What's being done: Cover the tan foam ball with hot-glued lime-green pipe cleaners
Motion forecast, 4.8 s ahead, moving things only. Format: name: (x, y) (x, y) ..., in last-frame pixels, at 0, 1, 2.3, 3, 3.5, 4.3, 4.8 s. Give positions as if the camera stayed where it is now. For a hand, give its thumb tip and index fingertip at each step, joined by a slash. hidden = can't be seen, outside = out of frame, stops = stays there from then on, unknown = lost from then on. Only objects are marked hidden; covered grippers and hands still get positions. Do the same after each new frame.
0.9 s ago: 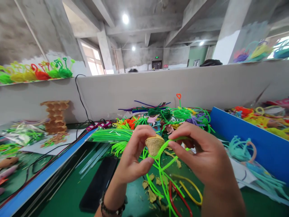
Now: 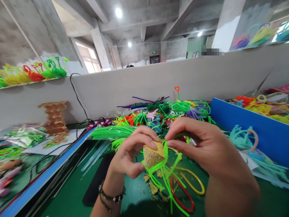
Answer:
tan foam ball: (153, 156) (155, 158) (156, 156) (148, 133) (150, 137) (156, 140) (154, 139)
lime-green pipe cleaner: (166, 151) (165, 157) (165, 157) (157, 131) (159, 132) (153, 126) (153, 125)
left hand: (154, 174)/(159, 152) (155, 175)/(157, 156) (152, 171)/(160, 141) (150, 143)/(143, 127) (151, 149)/(140, 133) (159, 151)/(148, 141) (160, 150)/(148, 141)
right hand: (165, 142)/(170, 145) (161, 150)/(169, 149) (160, 148)/(164, 146) (161, 133)/(161, 127) (159, 137)/(159, 130) (164, 140)/(164, 133) (162, 138)/(162, 133)

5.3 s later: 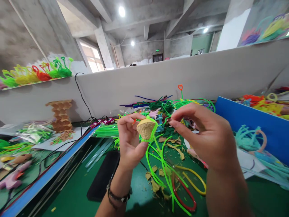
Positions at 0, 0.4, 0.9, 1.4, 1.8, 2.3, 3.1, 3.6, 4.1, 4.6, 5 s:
tan foam ball: (146, 128) (146, 129) (145, 124) (145, 121) (148, 126) (145, 125) (145, 127) (150, 128) (151, 129) (152, 130) (151, 132)
lime-green pipe cleaner: (154, 134) (162, 129) (170, 125) (173, 138) (171, 141) (166, 143) (166, 144) (166, 150) (168, 151) (171, 152) (172, 154)
left hand: (151, 141)/(138, 123) (145, 142)/(138, 120) (142, 132)/(138, 115) (142, 122)/(142, 112) (143, 127)/(143, 114) (140, 127)/(140, 113) (139, 127)/(143, 113) (146, 128)/(147, 115) (145, 124)/(149, 117) (146, 129)/(150, 116) (144, 132)/(150, 116)
right hand: (172, 121)/(173, 121) (174, 119)/(169, 123) (170, 120)/(171, 123) (165, 118)/(171, 127) (169, 113)/(162, 116) (166, 116)/(164, 117) (163, 116)/(164, 119) (150, 136)/(147, 121) (151, 138)/(150, 124) (151, 140)/(149, 127) (150, 143)/(148, 129)

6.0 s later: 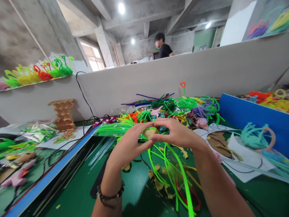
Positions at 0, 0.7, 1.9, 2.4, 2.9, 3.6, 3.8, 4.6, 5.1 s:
tan foam ball: (151, 133) (152, 134) (150, 132) (141, 125) (148, 125) (140, 121) (141, 118) (158, 123) (143, 120)
lime-green pipe cleaner: (177, 159) (172, 157) (170, 151) (137, 151) (108, 129) (105, 106) (113, 103) (144, 150) (106, 141)
pink hot glue gun: (217, 157) (217, 157) (217, 157) (217, 157) (217, 157) (217, 157) (217, 157) (235, 137) (199, 105)
left hand: (155, 140)/(154, 124) (155, 141)/(158, 130) (153, 138)/(157, 125) (145, 126)/(143, 118) (150, 123)/(151, 113) (135, 109)/(146, 112) (136, 109)/(144, 111) (160, 125)/(152, 111) (144, 119)/(138, 109)
right hand: (149, 136)/(153, 135) (151, 139)/(153, 136) (153, 129)/(155, 127) (169, 118)/(166, 119) (159, 128)/(157, 121) outside outside (223, 148)/(225, 148) (185, 116)/(196, 121)

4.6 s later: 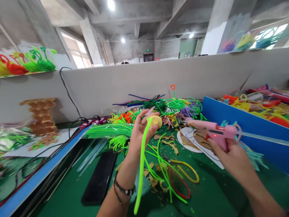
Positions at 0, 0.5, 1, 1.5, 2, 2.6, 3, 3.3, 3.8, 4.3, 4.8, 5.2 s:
tan foam ball: (155, 122) (142, 119) (144, 122) (146, 123) (142, 123) (136, 120) (135, 119) (135, 118) (135, 118) (134, 118) (134, 118) (132, 117)
lime-green pipe cleaner: (143, 148) (105, 142) (125, 144) (133, 149) (131, 147) (112, 147) (101, 143) (91, 141) (79, 135) (76, 129) (79, 127) (77, 130)
pink hot glue gun: (217, 131) (194, 104) (187, 107) (184, 108) (183, 108) (184, 109) (184, 109) (185, 109) (183, 110) (182, 111) (181, 112) (176, 114)
left hand: (157, 124)/(149, 111) (144, 118)/(136, 108) (148, 123)/(138, 109) (149, 124)/(137, 109) (147, 123)/(134, 107) (141, 121)/(130, 107) (137, 119)/(130, 106) (134, 118)/(128, 105) (131, 116)/(132, 107) (128, 115)/(133, 108) (126, 115)/(133, 108) (124, 115)/(132, 107)
right hand: (207, 141)/(208, 141) (179, 114)/(188, 119) (180, 119)/(188, 124) (179, 120)/(188, 126) (178, 120)/(185, 125) (180, 121)/(185, 126) (179, 121)/(185, 126) (180, 123)/(185, 126) (180, 123)/(183, 126) (179, 124)/(182, 126) stops

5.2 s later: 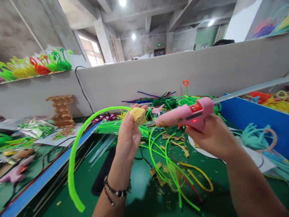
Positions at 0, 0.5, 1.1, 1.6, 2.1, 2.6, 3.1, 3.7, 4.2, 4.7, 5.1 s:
tan foam ball: (138, 116) (142, 115) (144, 116) (143, 116) (142, 115) (144, 116) (151, 120) (149, 118) (148, 119) (155, 122) (159, 124)
lime-green pipe cleaner: (84, 127) (90, 131) (92, 131) (89, 130) (103, 134) (132, 146) (163, 152) (163, 141) (160, 129) (169, 128) (169, 127)
pink hot glue gun: (190, 115) (207, 109) (205, 110) (200, 111) (198, 118) (208, 149) (200, 148) (193, 146) (193, 146) hidden hidden
left hand: (130, 113)/(139, 105) (137, 113)/(141, 107) (140, 114)/(144, 107) (138, 113)/(143, 107) (142, 115)/(139, 106) (147, 119)/(136, 104) (158, 124)/(145, 106) (156, 127)/(140, 108) (155, 127)/(134, 109) (164, 130)/(131, 104) (167, 132)/(130, 102)
right hand: (190, 126)/(196, 130) (192, 122)/(203, 129) (194, 124)/(204, 130) (193, 125)/(199, 128) (194, 128)/(205, 134) (206, 153)/(208, 160) (203, 159)/(203, 157) (197, 145)/(193, 134) (161, 131)/(164, 135) (170, 127)/(176, 131) (168, 125)/(170, 128)

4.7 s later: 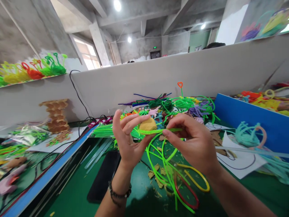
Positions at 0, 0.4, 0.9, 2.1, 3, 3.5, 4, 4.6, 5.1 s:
tan foam ball: (148, 125) (152, 127) (153, 128) (154, 129) (151, 130) (156, 132) (161, 140) (164, 145) (163, 144)
lime-green pipe cleaner: (162, 131) (162, 130) (163, 127) (162, 131) (161, 134) (166, 134) (172, 138) (173, 140) (171, 140)
left hand: (158, 133)/(122, 109) (160, 134)/(121, 107) (162, 136)/(134, 105) (144, 118)/(162, 130) (150, 128)/(155, 126) (156, 133)/(160, 128) (165, 148)/(163, 137) (169, 154)/(167, 139) (169, 156)/(163, 138)
right hand: (163, 130)/(168, 133) (161, 127)/(163, 130) (162, 125)/(165, 128) (164, 128)/(166, 131) (166, 134)/(164, 133) (173, 131)/(167, 133) (178, 134)/(172, 135) (177, 138)/(173, 138) (176, 137)/(173, 139)

